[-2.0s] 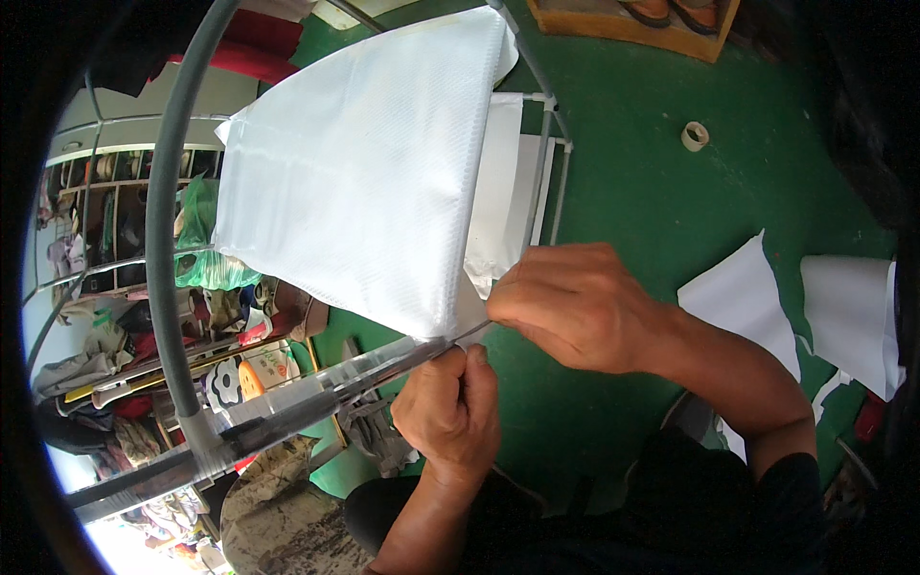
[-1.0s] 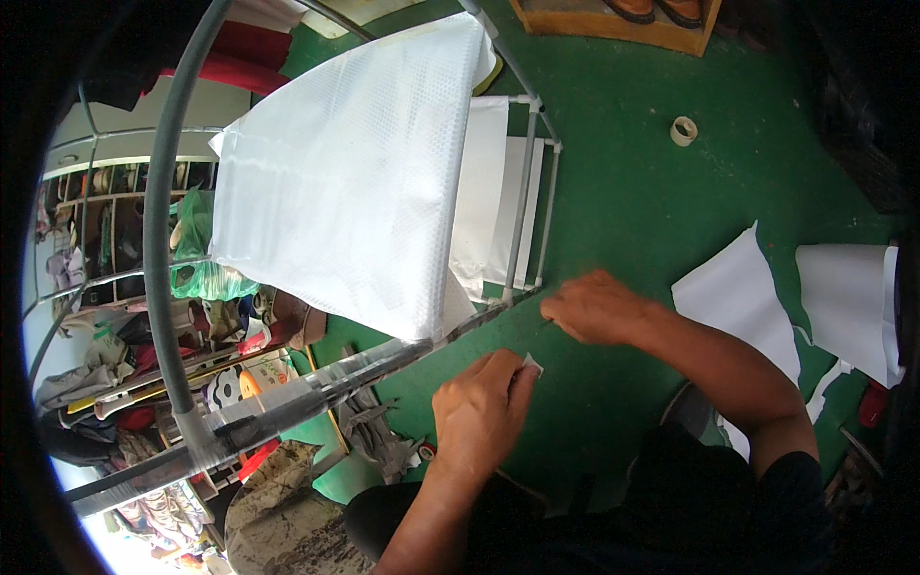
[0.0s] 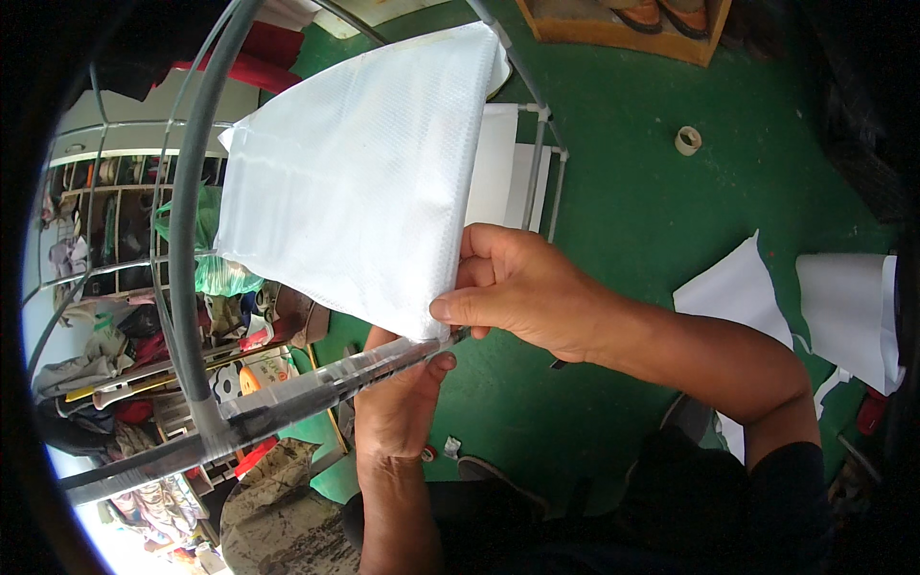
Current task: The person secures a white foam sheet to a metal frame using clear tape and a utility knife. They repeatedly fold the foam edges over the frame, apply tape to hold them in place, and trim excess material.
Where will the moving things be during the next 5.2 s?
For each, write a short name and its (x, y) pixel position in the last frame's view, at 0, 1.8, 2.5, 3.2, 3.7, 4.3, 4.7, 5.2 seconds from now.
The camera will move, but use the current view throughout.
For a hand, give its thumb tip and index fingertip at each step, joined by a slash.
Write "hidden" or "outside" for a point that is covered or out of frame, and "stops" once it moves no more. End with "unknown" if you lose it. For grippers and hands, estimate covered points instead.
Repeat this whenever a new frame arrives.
white foam shelf sheet: (368, 187) (359, 184) (363, 184) (362, 180) (322, 192) (325, 182) stops
left hand: (419, 350)/(415, 302) (407, 321)/(409, 298) (408, 326)/(412, 304) (406, 319)/(400, 286) (416, 313)/(413, 290) (464, 223)/(472, 235) (467, 242)/(472, 235) (459, 240)/(478, 245)
right hand: (435, 309)/(428, 273) (444, 285)/(429, 281) (432, 294)/(415, 285) (431, 294)/(413, 280) (471, 291)/(448, 268) (527, 171)/(509, 179) (539, 185)/(524, 196) (536, 180)/(530, 197)

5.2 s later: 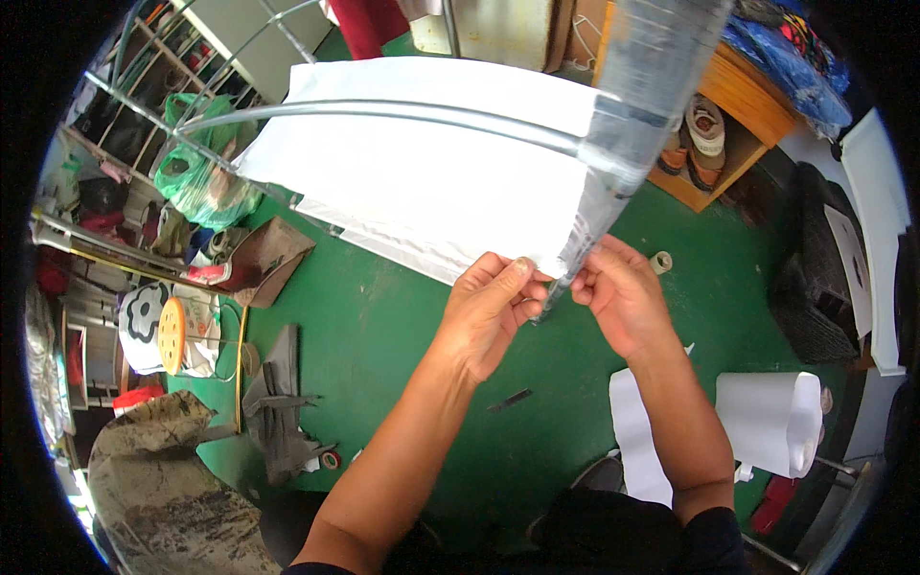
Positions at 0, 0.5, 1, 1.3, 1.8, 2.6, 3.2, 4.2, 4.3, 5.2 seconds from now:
white foam shelf sheet: (431, 158) (460, 176) (453, 189) (396, 214) (326, 247) (327, 259) (325, 255) (323, 250) stops
black utility knife blade: (509, 401) (509, 401) (509, 401) (509, 401) (509, 401) (508, 408) (538, 275) (504, 280) (501, 282) (468, 286)
left hand: (521, 257)/(527, 268) (524, 256)/(526, 270) (411, 336)/(405, 350) (345, 357)/(349, 370) (259, 360)/(271, 366) (415, 440)/(430, 437) (418, 306)/(458, 318) (458, 292)/(463, 304) stops
right hand: (592, 240)/(579, 250) (572, 258)/(560, 268) (608, 178)/(607, 179) (541, 207)/(544, 183) (465, 282)/(473, 265) (524, 402)/(522, 398) (552, 291)/(554, 283) (521, 297)/(528, 282) (520, 292)/(527, 279) (501, 279)/(504, 276)

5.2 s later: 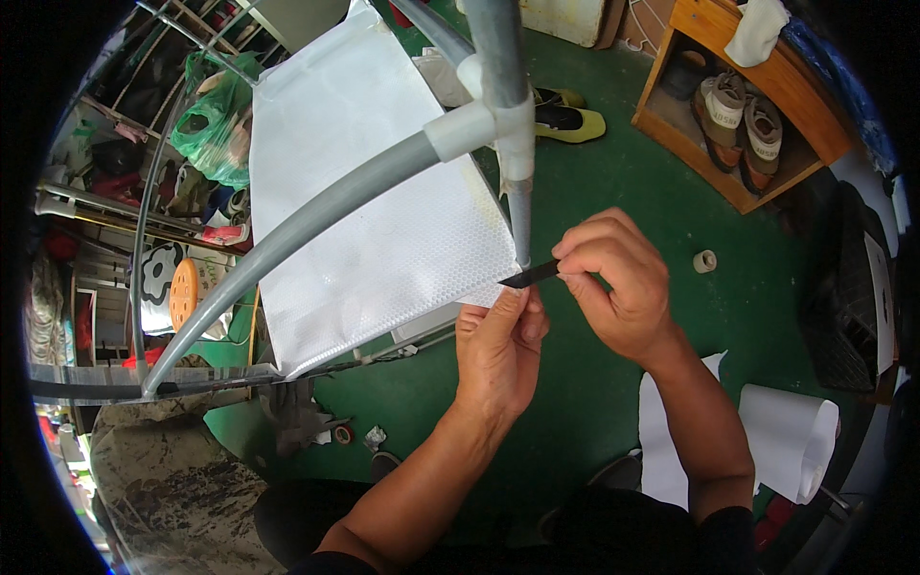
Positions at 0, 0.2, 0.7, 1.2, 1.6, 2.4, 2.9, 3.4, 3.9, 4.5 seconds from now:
black utility knife blade: (535, 273) (530, 276) (535, 273) (571, 255) (584, 275) (543, 294) (557, 293) (593, 286) (558, 259) (551, 252)
left hand: (515, 279)/(524, 288) (516, 282)/(522, 291) (515, 278)/(522, 304) (508, 272)/(517, 289) (501, 270)/(506, 266) (493, 249)/(495, 247) (505, 248)/(499, 230) (506, 279)/(499, 268) (518, 284)/(519, 284) (521, 277)/(527, 277)
right hand: (567, 267)/(575, 265) (564, 267)/(572, 266) (571, 266)/(579, 264) (589, 258)/(600, 254) (544, 277)/(555, 238) (513, 274)/(535, 256) (524, 274)/(545, 254) (581, 297)/(592, 275) (579, 250)/(572, 244) (566, 246)/(568, 238)

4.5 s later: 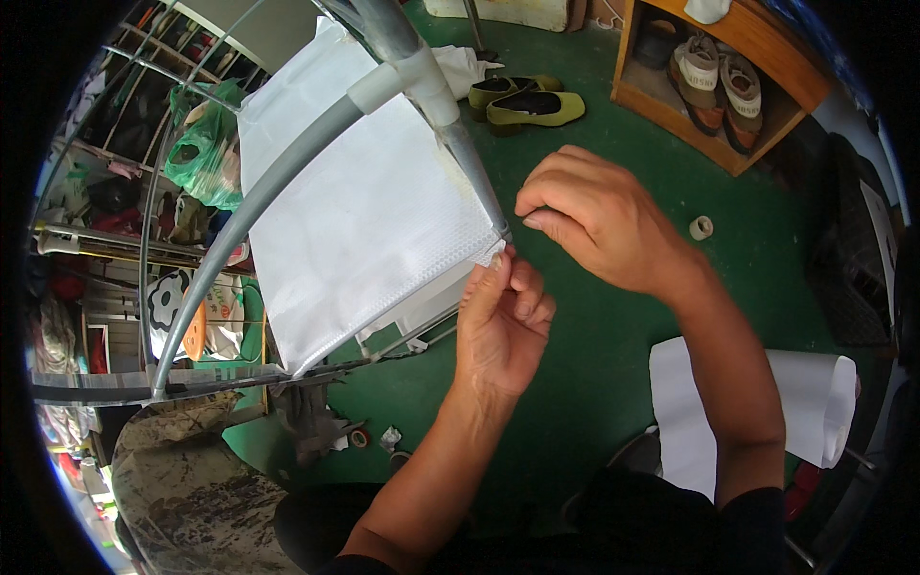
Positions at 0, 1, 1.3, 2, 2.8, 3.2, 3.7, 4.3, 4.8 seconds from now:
white foam shelf sheet: (356, 208) (357, 208) (358, 208) (357, 207) (353, 209) (353, 209) (344, 214) (344, 207) (346, 185)
black utility knife blade: (520, 223) (520, 232) (520, 233) (515, 237) (537, 287) (559, 315) stops
small white foam scrap: (490, 254) (498, 257) (500, 258) (511, 263) (529, 312) (523, 347) stops
left hand: (501, 254)/(508, 254) (505, 250)/(510, 263) (507, 252)/(514, 263) (516, 261)/(517, 277) (542, 311)/(541, 327) (511, 294)/(513, 299) (456, 248)/(489, 252) (455, 236)/(472, 245) (450, 253)/(459, 259)
right hand: (540, 218)/(540, 209) (541, 228)/(537, 218) (545, 226)/(540, 218) (540, 234)/(536, 230) (557, 283)/(557, 283) (552, 276)/(551, 266) (515, 252)/(513, 237) (512, 263)/(512, 249) (515, 267)/(508, 255)

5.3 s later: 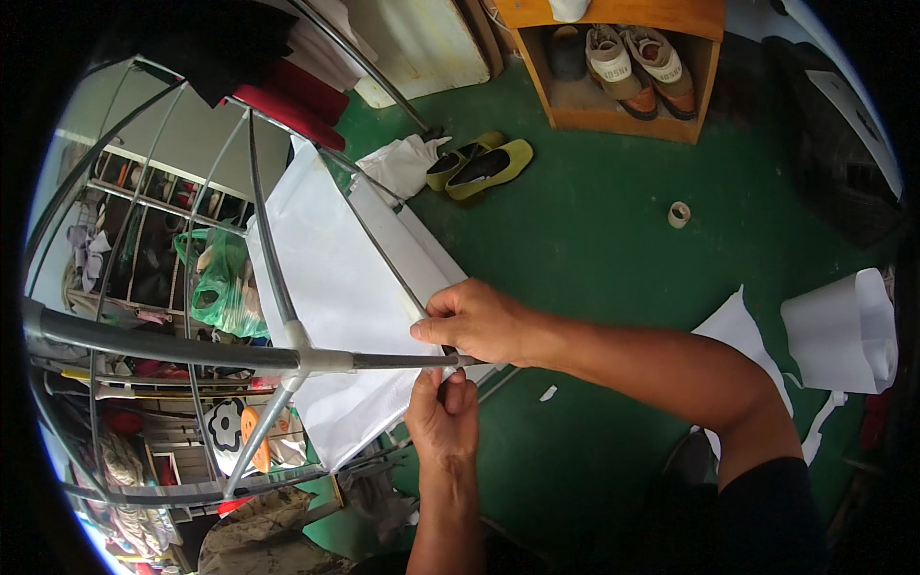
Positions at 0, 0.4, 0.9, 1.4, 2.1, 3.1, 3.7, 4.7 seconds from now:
gray metal tube rack: (280, 295) (280, 295) (280, 295) (280, 295) (270, 339) (241, 315) (227, 284) (233, 290)
white foam shelf sheet: (333, 309) (352, 307) (341, 321) (339, 326) (337, 323) (315, 332) (302, 334) (312, 320)
left hand: (426, 363)/(437, 361) (436, 388)/(448, 387) (394, 415)/(429, 405) (399, 416)/(421, 422) (403, 419)/(423, 425) (384, 429)/(393, 422) (367, 431)/(377, 432) (339, 451)/(345, 437)
right hand: (413, 330)/(439, 347) (421, 349)/(451, 366) (413, 372)/(444, 390) (453, 353)/(471, 375) (503, 353)/(510, 372) outside (525, 484)/(539, 470) (524, 524)/(535, 498)

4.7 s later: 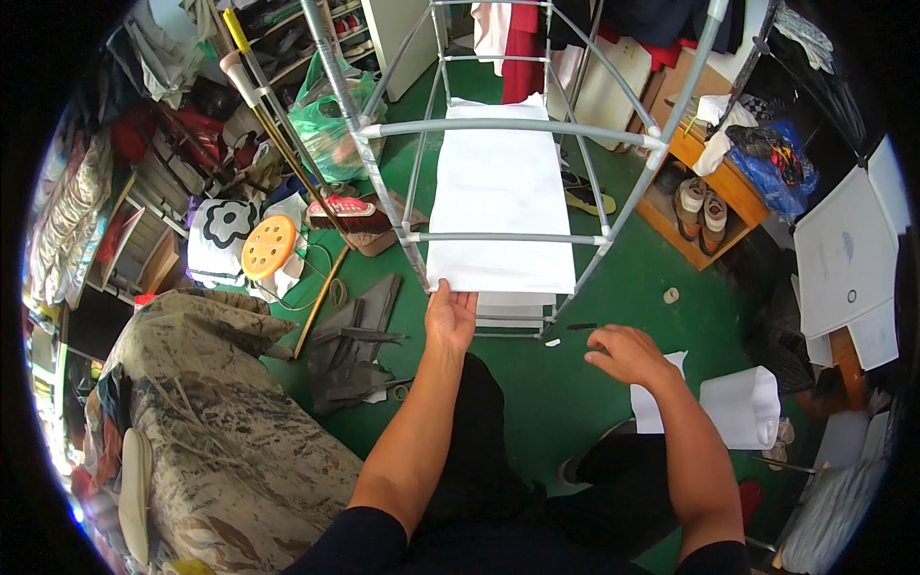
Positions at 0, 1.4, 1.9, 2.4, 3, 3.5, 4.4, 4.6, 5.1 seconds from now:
gray metal tube rack: (510, 137) (507, 137) (482, 136) (431, 160) (412, 137) (467, 169) (549, 159) (576, 160) (558, 181)
white foam shelf sheet: (499, 190) (507, 202) (503, 202) (468, 204) (459, 224) (498, 245) (547, 239) (561, 237) (558, 246)
left hand: (442, 278)/(448, 273) (522, 281)/(531, 289) (513, 289)/(520, 296) (445, 306)/(455, 314) (384, 330)/(387, 340) (379, 339)/(381, 352) (360, 260)/(361, 269) (360, 223)/(368, 235) (385, 195)/(391, 193)
right hand: (592, 358)/(597, 349) (607, 359)/(613, 351) (607, 358)/(613, 348) (605, 360)/(609, 349) (610, 359)/(613, 348) (656, 283)/(663, 269) (683, 272)/(682, 254) (683, 306)/(682, 290) (610, 354)/(618, 335)

